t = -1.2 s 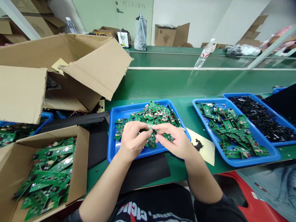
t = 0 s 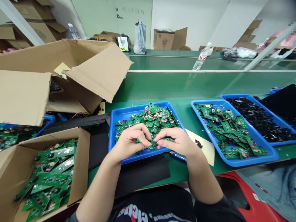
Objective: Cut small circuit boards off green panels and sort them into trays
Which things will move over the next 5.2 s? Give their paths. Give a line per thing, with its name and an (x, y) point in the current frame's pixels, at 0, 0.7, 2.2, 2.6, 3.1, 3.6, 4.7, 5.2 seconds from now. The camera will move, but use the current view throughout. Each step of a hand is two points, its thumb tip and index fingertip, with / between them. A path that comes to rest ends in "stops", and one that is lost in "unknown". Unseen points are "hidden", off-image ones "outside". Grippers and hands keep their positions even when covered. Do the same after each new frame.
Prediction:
small green circuit board: (152, 142) (151, 131) (151, 137) (150, 137) (155, 124) (153, 123) hidden hidden
thin black foam strip: hidden (158, 136) hidden hidden (168, 116) (165, 117) (257, 143) hidden
left hand: (151, 146)/(149, 148) (154, 134)/(151, 127) (151, 133)/(155, 128) (150, 134)/(152, 131) (148, 131)/(149, 128) (145, 125)/(145, 119) (137, 123)/(141, 118) (139, 123)/(142, 120)
right hand: (158, 143)/(154, 141) (156, 133)/(157, 135) (155, 131)/(153, 134) (152, 132)/(151, 135) (165, 122)/(168, 113) (160, 125)/(164, 114) (241, 138)/(256, 138) (155, 127)/(153, 118)

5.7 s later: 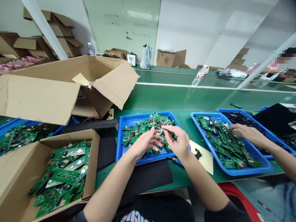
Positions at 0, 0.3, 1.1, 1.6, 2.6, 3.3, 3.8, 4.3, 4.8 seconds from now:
small green circuit board: (156, 132) (150, 135) (143, 131) (144, 132) (147, 137) (152, 139) (153, 138) (156, 139) (156, 136)
thin black foam strip: hidden hidden (157, 133) (164, 122) (172, 132) (164, 136) (165, 135) (162, 133) (161, 133)
left hand: (155, 127)/(163, 133) (153, 130)/(158, 123) (154, 130)/(152, 134) (156, 133)/(152, 136) (150, 132)/(153, 128) (156, 135)/(162, 132) (156, 132)/(162, 131) (160, 134)/(158, 148) (158, 131)/(163, 141)
right hand: (165, 134)/(167, 130) (156, 148)/(154, 149) (156, 141)/(153, 130) (167, 131)/(162, 127) (166, 134)/(166, 139) (160, 137)/(160, 141) (161, 135)/(162, 139) (163, 131)/(160, 133) (171, 126)/(172, 116)

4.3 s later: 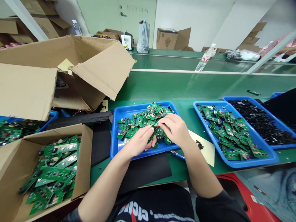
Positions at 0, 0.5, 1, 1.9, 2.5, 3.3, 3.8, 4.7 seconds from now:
small green circuit board: (152, 134) (152, 131) (151, 122) (153, 126) (155, 130) (155, 133) (153, 135) (156, 129)
thin black foam strip: (160, 126) (158, 127) (162, 121) (175, 144) (167, 143) (163, 126) (163, 127) (165, 118)
left hand: (156, 128)/(154, 144) (154, 125)/(160, 136) (153, 128)/(153, 116) (155, 131)/(154, 120) (156, 137)/(156, 122) (154, 132)/(156, 122) (158, 136)/(156, 131) (157, 134)/(155, 125)
right hand: (160, 124)/(157, 127) (169, 119)/(171, 108) (166, 115)/(160, 129) (158, 133)/(161, 139) (156, 132)/(158, 137) (161, 125)/(156, 125) (164, 124)/(156, 125) (182, 115)/(180, 106)

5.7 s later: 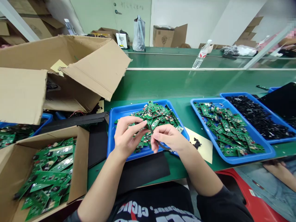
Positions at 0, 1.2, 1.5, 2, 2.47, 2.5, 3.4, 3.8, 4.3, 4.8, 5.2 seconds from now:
small green circuit board: (149, 127) (152, 132) (153, 132) (153, 139) (154, 141) (152, 140) (150, 129) hidden hidden hidden hidden
thin black foam strip: (164, 147) (171, 143) (167, 147) hidden hidden hidden (160, 127) (218, 118) (241, 116) (153, 119) (156, 119)
left hand: (147, 129)/(147, 125) (153, 140)/(151, 128) (153, 138)/(155, 121) (151, 134)/(157, 130) (152, 133)/(157, 130) (151, 133)/(156, 129) (147, 125)/(149, 123) (144, 124)/(147, 125) (140, 125)/(141, 123) (124, 118)/(124, 119) (135, 119)/(133, 121)
right hand: (154, 135)/(153, 143) (154, 139)/(161, 147) (154, 134)/(159, 143) (155, 133)/(164, 141) (164, 126)/(171, 134) (166, 124)/(174, 132) (151, 134)/(158, 131) (213, 123)/(217, 123) (230, 118)/(232, 119) (151, 125)/(151, 123) (150, 126)/(155, 122)

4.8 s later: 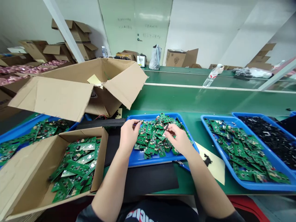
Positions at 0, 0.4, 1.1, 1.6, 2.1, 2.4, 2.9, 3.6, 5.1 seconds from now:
small green circuit board: hidden (158, 128) (157, 129) (159, 130) (157, 136) (157, 133) (157, 134) (152, 130) (159, 139)
thin black foam strip: (167, 128) (170, 128) (167, 133) (173, 128) (167, 130) (167, 134) (167, 131) (176, 136) (171, 140)
left hand: (142, 124)/(142, 124) (153, 125)/(150, 127) (158, 128)/(153, 117) (161, 133)/(158, 128) (162, 139)/(160, 144) (165, 137)/(162, 137) (165, 136)/(161, 138) (160, 130)/(158, 136) (164, 133)/(163, 139)
right hand: (165, 133)/(165, 131) (165, 133)/(168, 131) (166, 138)/(168, 138) (167, 134)/(170, 131) (165, 139)/(163, 133) (168, 138)/(163, 135) (169, 132)/(165, 127) (169, 134)/(169, 141) (168, 138)/(171, 145)

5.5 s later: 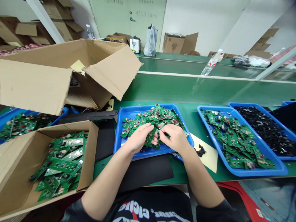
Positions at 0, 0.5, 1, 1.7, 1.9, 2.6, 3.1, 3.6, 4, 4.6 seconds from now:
small green circuit board: (152, 133) (152, 133) (155, 131) (154, 129) (152, 127) (158, 134) (159, 132) (157, 124) (159, 125) (160, 129)
thin black foam strip: (165, 133) (166, 131) (166, 125) (164, 120) (164, 119) (162, 124) (162, 124) (164, 135) (167, 137) (169, 143)
left hand: (158, 127)/(157, 133) (156, 126)/(156, 133) (158, 127)/(159, 136) (156, 126)/(154, 136) (153, 124)/(156, 131) (162, 135)/(166, 137) (164, 134)/(168, 130) (152, 127)/(156, 120) (158, 130)/(160, 121) (160, 136)/(162, 124)
right hand: (161, 132)/(164, 139) (163, 129)/(164, 136) (164, 125)/(163, 126) (162, 128)/(179, 109) (165, 124)/(172, 110) (162, 127)/(159, 124) (163, 127)/(161, 123) (162, 130)/(158, 136) (164, 131)/(166, 139) (161, 136)/(166, 141)

